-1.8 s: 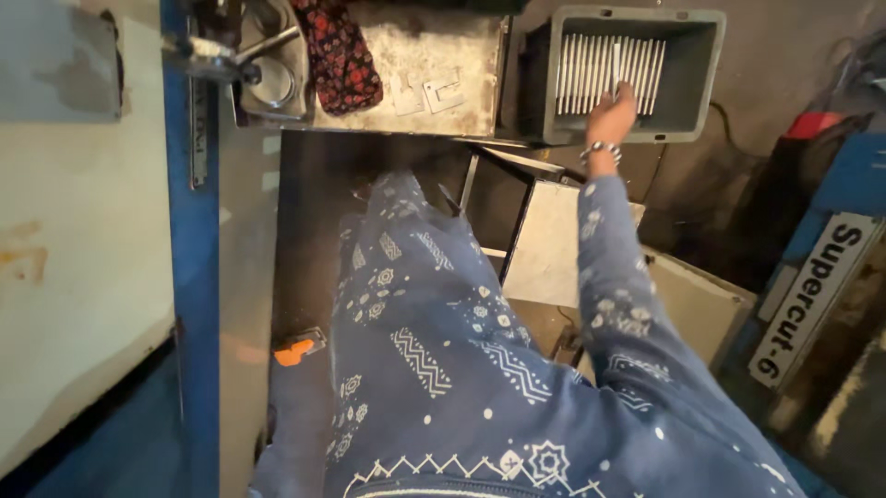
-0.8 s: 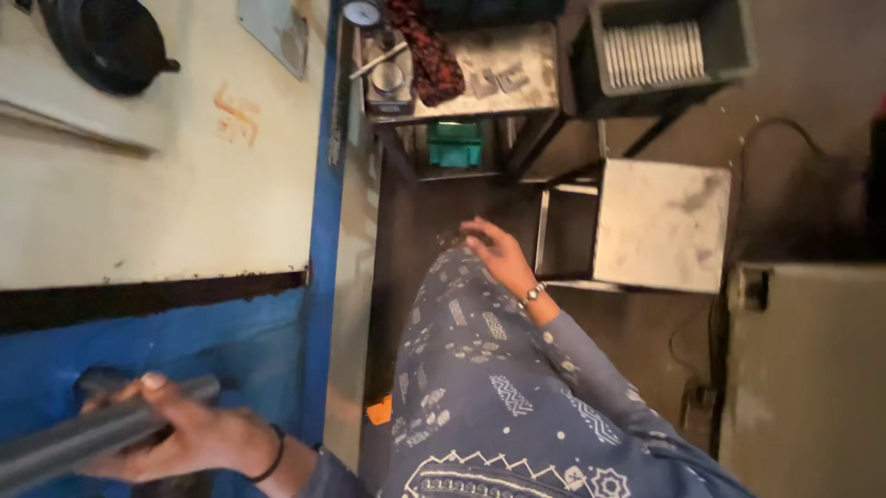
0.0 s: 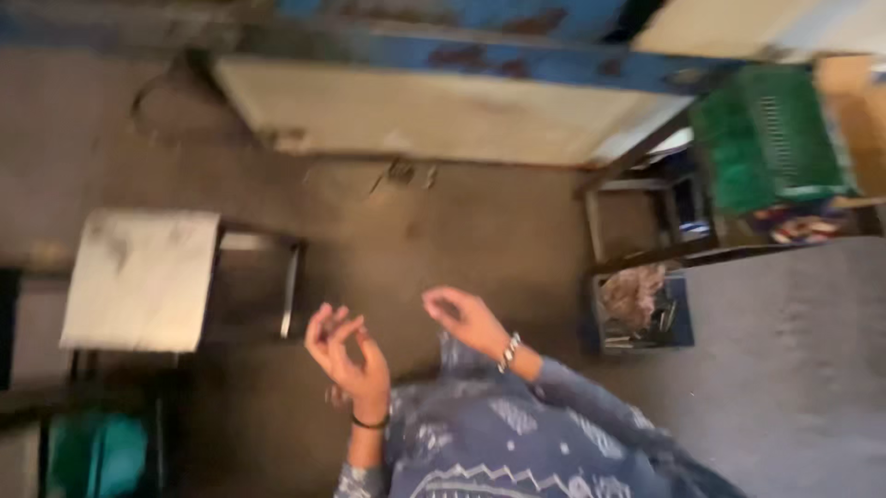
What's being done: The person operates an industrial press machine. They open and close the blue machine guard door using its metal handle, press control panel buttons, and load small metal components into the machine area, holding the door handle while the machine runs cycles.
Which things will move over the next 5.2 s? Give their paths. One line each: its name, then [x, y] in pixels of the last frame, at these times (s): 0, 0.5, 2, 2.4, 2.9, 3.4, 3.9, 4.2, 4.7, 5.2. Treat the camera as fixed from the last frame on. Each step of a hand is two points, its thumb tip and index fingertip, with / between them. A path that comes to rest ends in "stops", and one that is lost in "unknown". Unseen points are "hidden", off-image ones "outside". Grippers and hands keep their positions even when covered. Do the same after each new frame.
blue sliding guard door with peeling paint: [457, 14] [457, 14] hidden outside outside outside outside outside outside outside
plain steel rod: hidden hidden [766, 159] [830, 154] [621, 113] outside outside outside outside hidden
left hand: [361, 328]/[359, 317] [562, 220]/[572, 214] unknown
right hand: [428, 311]/[424, 299] [556, 248]/[552, 237] [736, 162]/[745, 161] [818, 142]/[824, 143] [628, 96]/[613, 95] outside outside outside outside outside

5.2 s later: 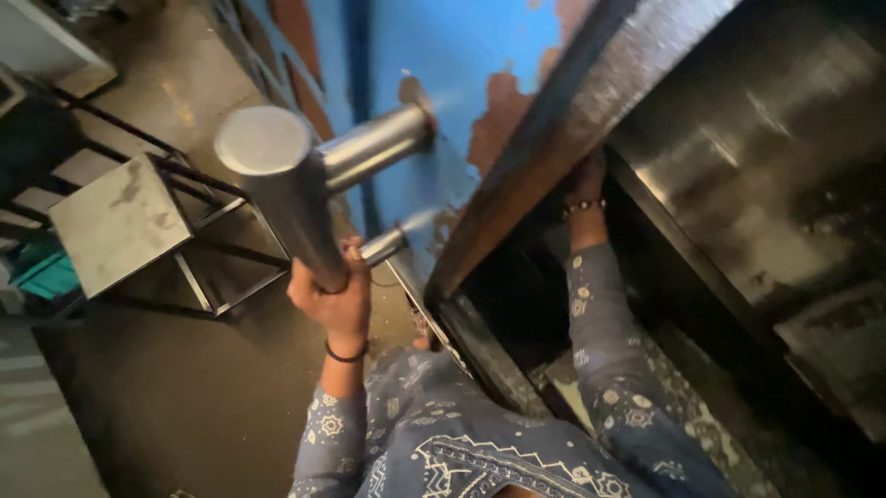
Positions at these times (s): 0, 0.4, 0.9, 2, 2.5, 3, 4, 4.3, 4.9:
blue sliding guard door with peeling paint: [388, 111] [390, 77] [400, 67] hidden hidden [473, 307] outside stops
left hand: [353, 244]/[339, 245] [375, 249]/[353, 239] [388, 244]/[366, 232] unknown
right hand: [602, 121]/[585, 106] [610, 145]/[616, 134] [615, 143]/[625, 137] outside outside outside outside outside outside

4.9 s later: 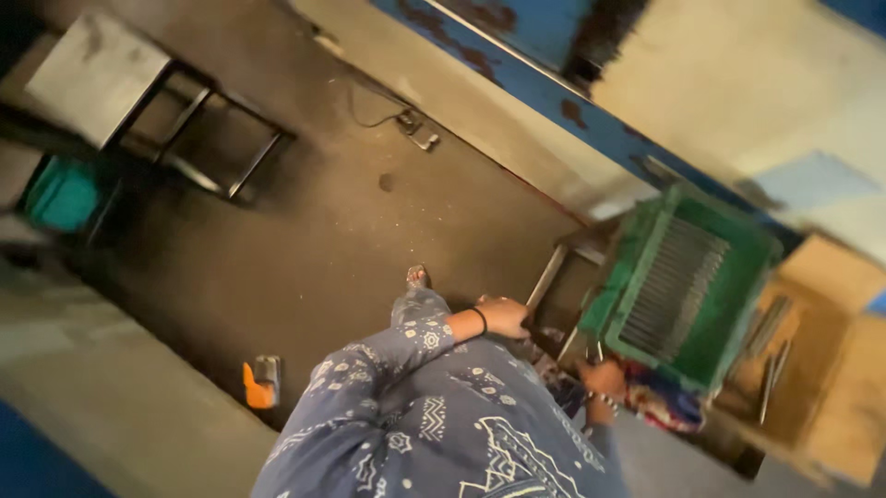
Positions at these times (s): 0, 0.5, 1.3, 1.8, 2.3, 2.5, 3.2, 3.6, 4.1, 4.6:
steel rod with stepped tip: [597, 356] [572, 322] [474, 276] [465, 286] [468, 293] [474, 293] [563, 342] [557, 342] [405, 307] [279, 306]
left hand: [530, 338]/[528, 324] [560, 324]/[552, 333] [489, 257]/[486, 268] [488, 268]/[484, 277] [491, 274]/[487, 287] [496, 272]/[483, 286] [545, 335]/[538, 337] [547, 346]/[557, 347] [396, 290]/[404, 279] [268, 299]/[280, 292]
right hand: [571, 353]/[599, 356] [552, 320]/[563, 318] [487, 277]/[488, 276] [474, 291]/[476, 287] [474, 299]/[475, 307] [480, 300]/[484, 306] [550, 342]/[556, 348] [550, 353]/[556, 341] [398, 320]/[403, 299] [252, 317]/[250, 304]

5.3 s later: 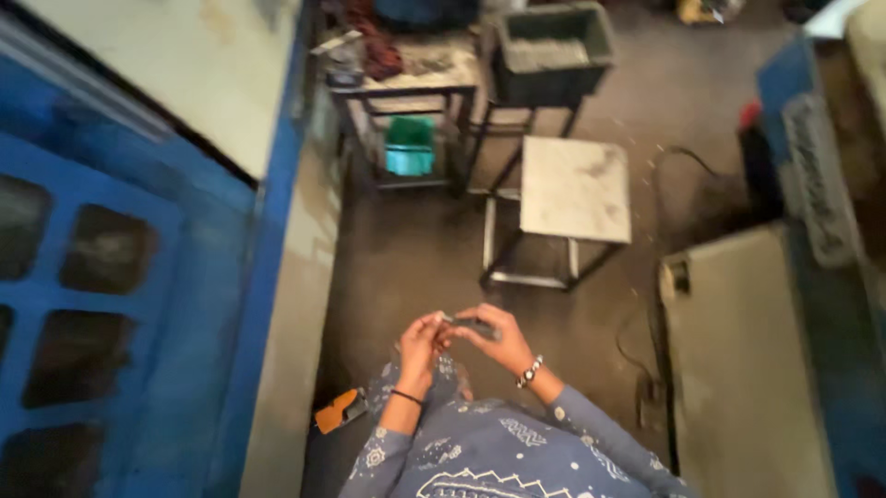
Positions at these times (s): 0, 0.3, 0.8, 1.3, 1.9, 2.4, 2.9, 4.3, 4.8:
steel rod with stepped tip: [469, 325] [415, 266] [376, 170] [266, 56] outside [116, 18] [139, 96] [105, 118] [121, 144]
left hand: [436, 316]/[440, 315] [384, 255]/[388, 256] [339, 183]/[341, 179] [255, 94]/[245, 90] [179, 39]/[139, 24] [109, 143]/[105, 136] [85, 124]/[19, 118] [43, 86]/outside [52, 103]/outside
right hand: [458, 332]/[459, 315] [396, 256]/[393, 246] [360, 152]/[352, 173] [256, 53]/[258, 66] outside outside/[60, 30] [122, 90]/[124, 151] [76, 132]/[56, 158] [88, 158]/[96, 178]

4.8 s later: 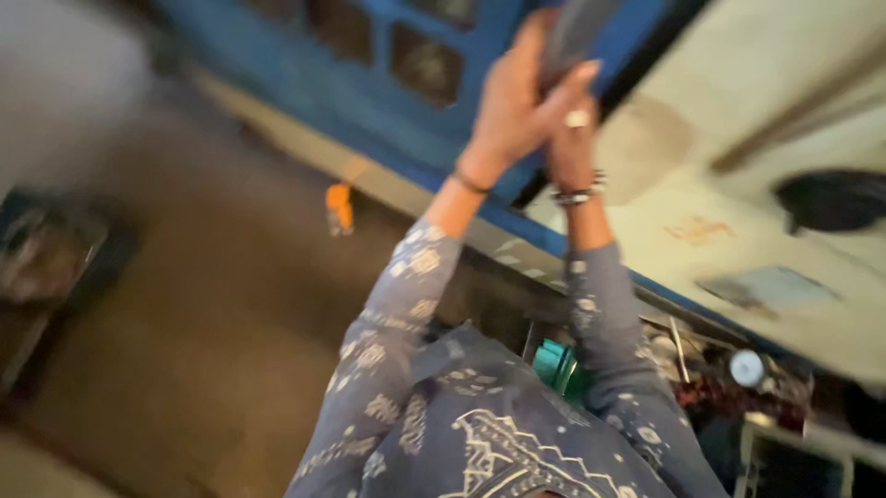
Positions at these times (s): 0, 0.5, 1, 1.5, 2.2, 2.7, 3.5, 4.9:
steel rod with stepped tip: [576, 119] [527, 135] stops
left hand: [591, 72]/[560, 15] [558, 93]/[543, 53] [552, 90]/[540, 45] [555, 92]/[544, 47] [561, 92]/[549, 41] stops
right hand: [560, 89]/[549, 90] [514, 113]/[510, 101] [515, 105]/[528, 65] [518, 105]/[530, 68] [516, 107]/[537, 67] [516, 102]/[528, 66] [509, 104]/[511, 73] [510, 104]/[528, 61]

